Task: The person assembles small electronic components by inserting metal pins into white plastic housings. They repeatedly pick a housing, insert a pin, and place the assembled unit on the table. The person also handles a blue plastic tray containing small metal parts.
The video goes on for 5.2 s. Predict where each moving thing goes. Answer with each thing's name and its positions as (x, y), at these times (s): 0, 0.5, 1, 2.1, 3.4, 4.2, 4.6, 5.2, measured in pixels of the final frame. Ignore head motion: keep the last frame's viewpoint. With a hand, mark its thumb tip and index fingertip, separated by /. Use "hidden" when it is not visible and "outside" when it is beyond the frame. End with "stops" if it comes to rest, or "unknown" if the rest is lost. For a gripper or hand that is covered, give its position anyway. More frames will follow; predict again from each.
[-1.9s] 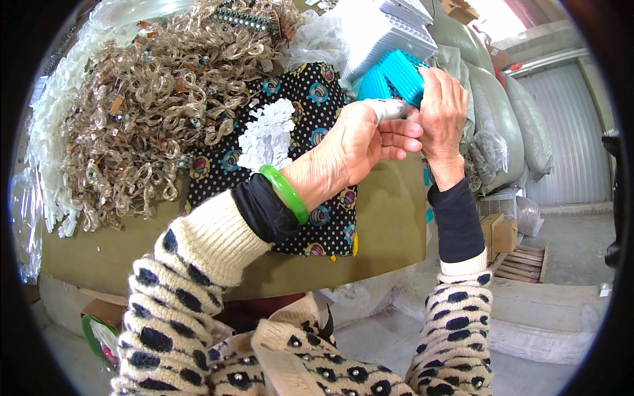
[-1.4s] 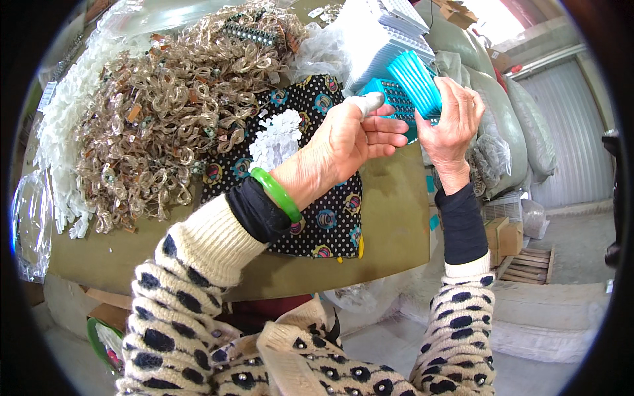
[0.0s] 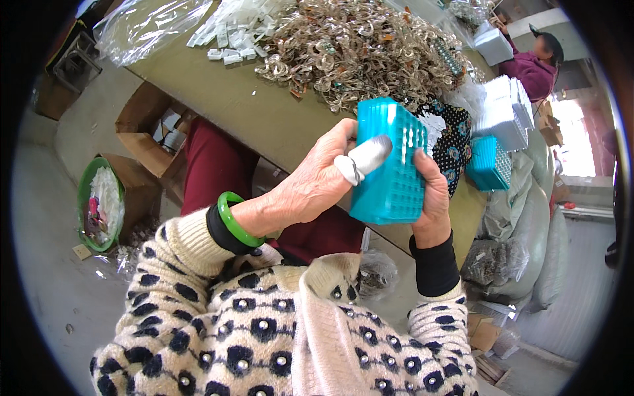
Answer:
stack of blue trays with button cells: (386, 161) (395, 176) (386, 177) (324, 192) (310, 170) (348, 153) (353, 149) (358, 121)
single empty blue tray: (401, 163) (415, 173) (405, 175) (321, 203) hidden (356, 143) (358, 138) (364, 109)
left hand: (384, 148)/(381, 138) (366, 127)/(382, 141) (358, 127)/(362, 146) (314, 208)/(321, 154) (301, 154)/(309, 140) (325, 160)/(337, 140) (333, 155)/(342, 136) (341, 121)/(350, 104)
right hand: (417, 149)/(392, 135) (439, 158)/(387, 144) (427, 161)/(376, 144) (332, 214)/(341, 166) (394, 175)/(402, 160) (351, 181)/(374, 154) (372, 168)/(374, 152) (375, 137)/(379, 120)

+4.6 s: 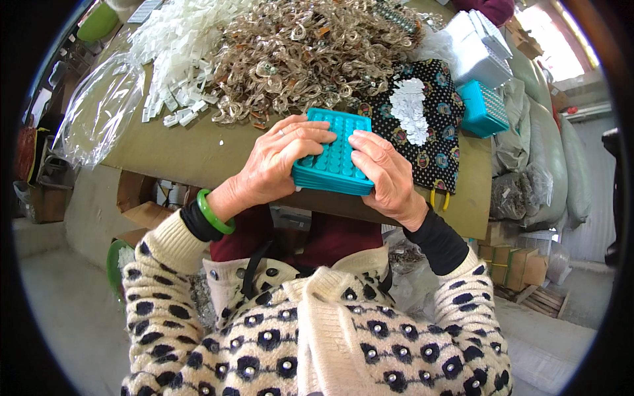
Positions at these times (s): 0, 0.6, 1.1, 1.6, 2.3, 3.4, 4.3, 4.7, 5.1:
stack of blue trays with button cells: (334, 158) (329, 127) (326, 137) (333, 127) stops
single empty blue tray: (335, 147) (331, 112) (328, 128) (333, 122) (335, 122) (492, 100) (490, 105) stops
left hand: (319, 170)/(317, 152) (314, 132)/(314, 114) (283, 147)/(310, 129) (301, 161)/(326, 147) (298, 164)/(327, 147) (286, 173)/(286, 150) (306, 169)/(295, 127) (312, 156)/(309, 120) (308, 176)/(295, 142)
right hand: (361, 167)/(355, 155) (354, 133)/(349, 119) (367, 163)/(359, 139) (373, 119)/(376, 111) (353, 94)/(356, 90) (498, 110)/(497, 98) (355, 178)/(370, 149) (347, 165)/(356, 139) (355, 171)/(363, 138)

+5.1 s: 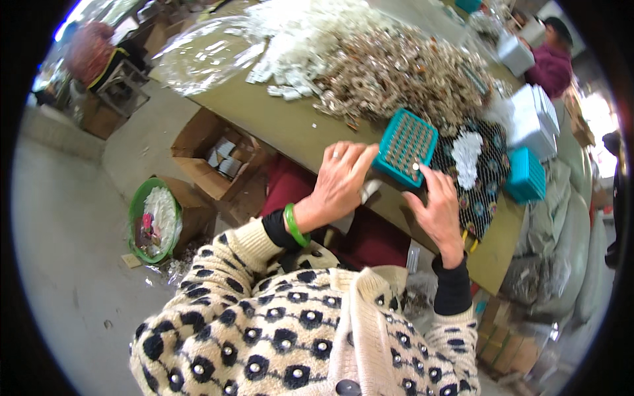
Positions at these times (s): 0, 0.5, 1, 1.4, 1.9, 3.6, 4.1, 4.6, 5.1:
coiled wire with small circuit board: hidden hidden hidden hidden hidden (415, 124) (400, 177) (400, 179) (394, 183)
left hand: (373, 180)/(375, 147) (340, 184)/(350, 169) (376, 173)/(389, 159) (385, 174)/(396, 159) (340, 126)/(340, 91) (371, 115)/(374, 101) (377, 162)/(382, 153) (379, 160)/(384, 160) (378, 163)/(380, 176)
right hand: (410, 192)/(425, 166) (451, 138)/(457, 127) (474, 111)/(472, 114) (465, 118)/(463, 116) (442, 89)/(443, 89) (419, 89)/(405, 86) (396, 163)/(393, 147) (393, 175)/(403, 169) (395, 190)/(395, 180)

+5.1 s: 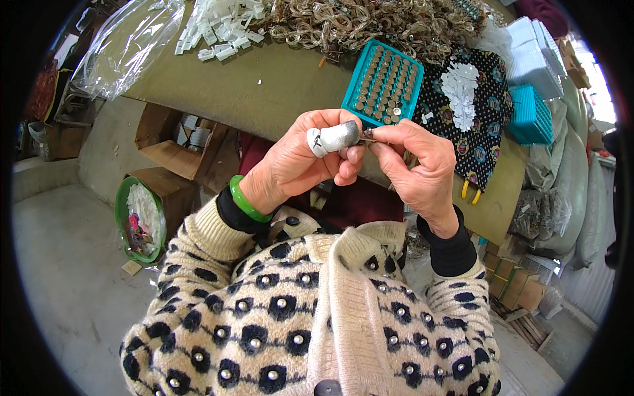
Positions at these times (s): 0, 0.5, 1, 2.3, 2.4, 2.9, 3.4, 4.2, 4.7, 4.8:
coiled wire with small circuit board: (372, 142) (370, 168) (355, 177) (369, 124) (364, 130) (358, 144) (357, 153) (381, 164) (356, 169) (355, 172)
white hinged plastic housing: hidden hidden hidden (349, 113) (347, 105) (350, 99) (348, 102) (352, 111) stops
left hand: (346, 122)/(353, 135) (347, 156)/(349, 156) (246, 82)/(250, 69) (329, 127)/(346, 108) (326, 118)/(342, 103) (329, 114)/(346, 96) (322, 112)/(344, 98) (334, 130)/(345, 105) (344, 141)/(342, 115) (343, 140)/(340, 114)
right hand: (376, 148)/(375, 137) (378, 161)/(376, 160) (350, 163)/(353, 156) (372, 96)/(367, 89) (374, 100)/(370, 92) (367, 116)/(370, 111) (359, 135)/(362, 123) (377, 137)/(376, 130) (364, 142)/(364, 133) (362, 143)/(364, 133)

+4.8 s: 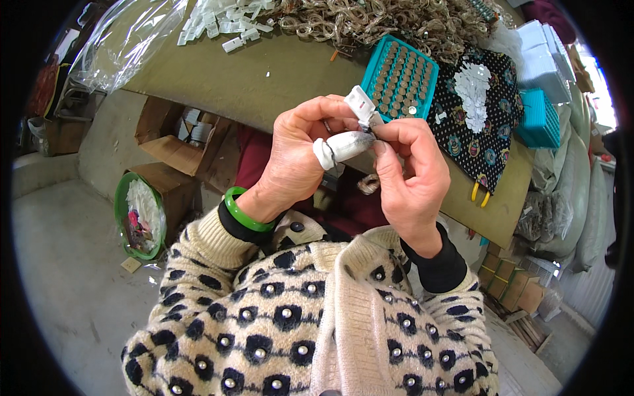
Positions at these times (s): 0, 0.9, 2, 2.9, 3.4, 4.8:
coiled wire with small circuit board: (369, 173) (362, 167) hidden (360, 161) (369, 162) (384, 136)
white hinged plastic housing: (364, 109) (350, 115) (370, 145) (358, 112) (368, 103) (391, 107)
small silver button cell: hidden hidden hidden hidden (426, 86) (400, 117)
left hand: (357, 139)/(355, 111) (332, 116)/(351, 108) (357, 164)/(361, 145) (358, 121)/(356, 111) (360, 118)/(368, 99) (383, 134)/(386, 108)
right hand: (376, 142)/(379, 132) (366, 138)/(374, 135) (358, 157)/(359, 140) (433, 74)/(437, 72) (432, 88)/(431, 82) (403, 124)/(410, 114)

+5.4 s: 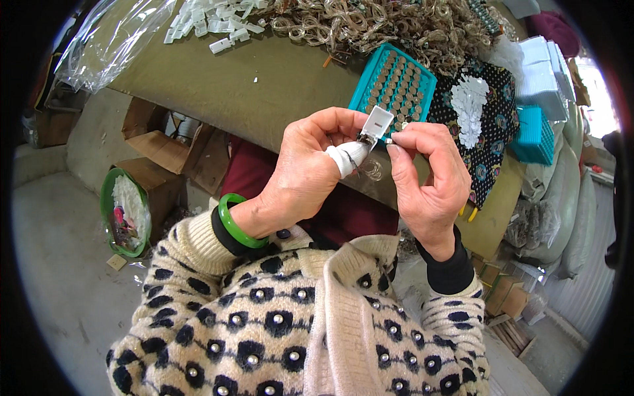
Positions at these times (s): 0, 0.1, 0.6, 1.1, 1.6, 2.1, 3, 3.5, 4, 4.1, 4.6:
coiled wire with small circuit board: (371, 166) (368, 165) (371, 164) (374, 164) (368, 171) (370, 167) (359, 177) (360, 178) (366, 188) (362, 191) (369, 182)
small silver button cell: (388, 142) (386, 143) (385, 144) (383, 143) (383, 146) (377, 151) (375, 145) (385, 167) (405, 128) hidden hidden
left hand: (367, 145)/(370, 123) (366, 145)/(370, 121) (365, 148)/(369, 123) (367, 152)/(374, 122) (366, 153)/(370, 130) (369, 153)/(375, 125) (366, 153)/(375, 124) (366, 152)/(375, 123) (366, 152)/(370, 137) (366, 150)/(370, 137) (355, 135)/(374, 115)
right hand: (392, 146)/(399, 137) (391, 146)/(398, 138) (389, 149)/(397, 140) (387, 149)/(394, 140) (388, 150)/(395, 142) (381, 156)/(388, 146) (384, 167)/(383, 163) (386, 168)/(394, 161) (408, 133)/(410, 125) (426, 106)/(427, 96) (425, 96)/(426, 92)

